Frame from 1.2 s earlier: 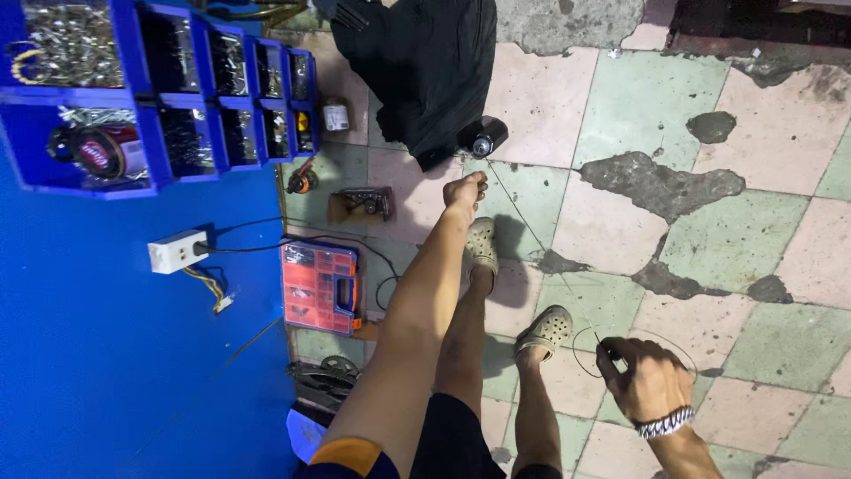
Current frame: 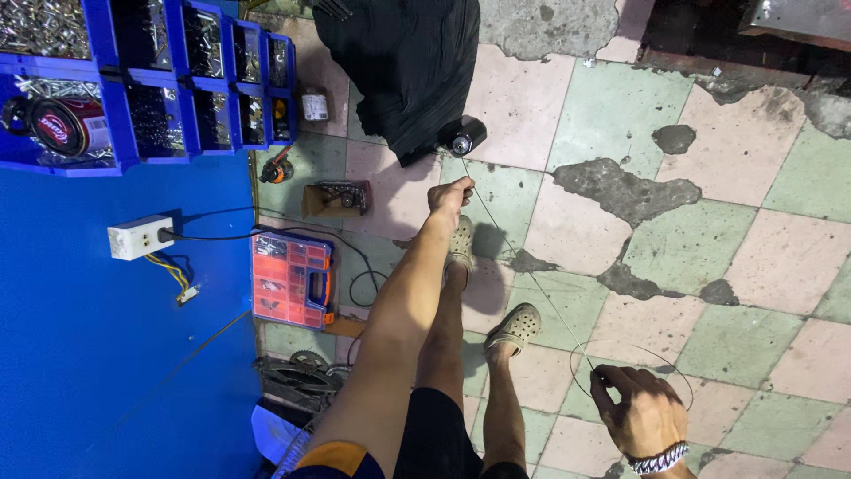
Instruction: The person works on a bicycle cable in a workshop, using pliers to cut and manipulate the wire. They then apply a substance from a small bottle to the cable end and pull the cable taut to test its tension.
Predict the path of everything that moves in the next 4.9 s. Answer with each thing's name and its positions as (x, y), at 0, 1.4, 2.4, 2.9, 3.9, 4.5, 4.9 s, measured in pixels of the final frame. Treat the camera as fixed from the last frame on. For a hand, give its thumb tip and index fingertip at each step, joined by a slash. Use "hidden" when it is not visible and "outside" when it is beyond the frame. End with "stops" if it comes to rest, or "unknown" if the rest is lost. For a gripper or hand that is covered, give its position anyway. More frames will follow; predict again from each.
thin metal cable: (558, 317) (557, 325) (536, 274) (552, 273) (539, 272) (538, 288) (563, 307)
left hand: (478, 171)/(477, 177) (480, 171)/(476, 180) (440, 198)/(447, 209) (458, 224)/(465, 239) (469, 184)/(480, 193) (481, 164)/(483, 179) (496, 159)/(493, 168)
right hand: (601, 386)/(603, 372) (593, 402)/(602, 389) (569, 347)/(577, 343) (573, 322)/(585, 317) (562, 319)/(574, 316) (559, 347)/(571, 343) (577, 373)/(588, 370)

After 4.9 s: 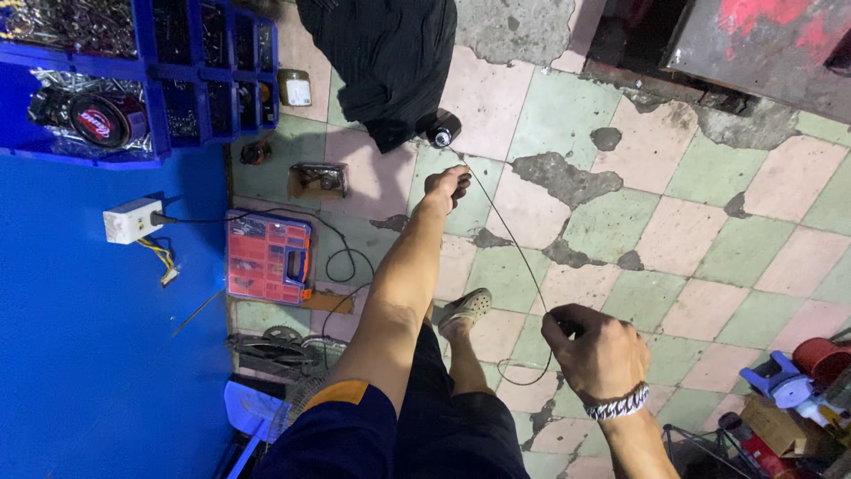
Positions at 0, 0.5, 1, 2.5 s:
thin metal cable: (532, 275) (539, 294) (538, 303) (588, 289)
left hand: (475, 156)/(473, 164) (475, 161)/(474, 168) (475, 167)/(474, 171) (496, 126)/(491, 136)
right hand: (548, 319)/(554, 318) (565, 347)/(570, 344) (569, 358)/(577, 355) (618, 371)/(623, 362)

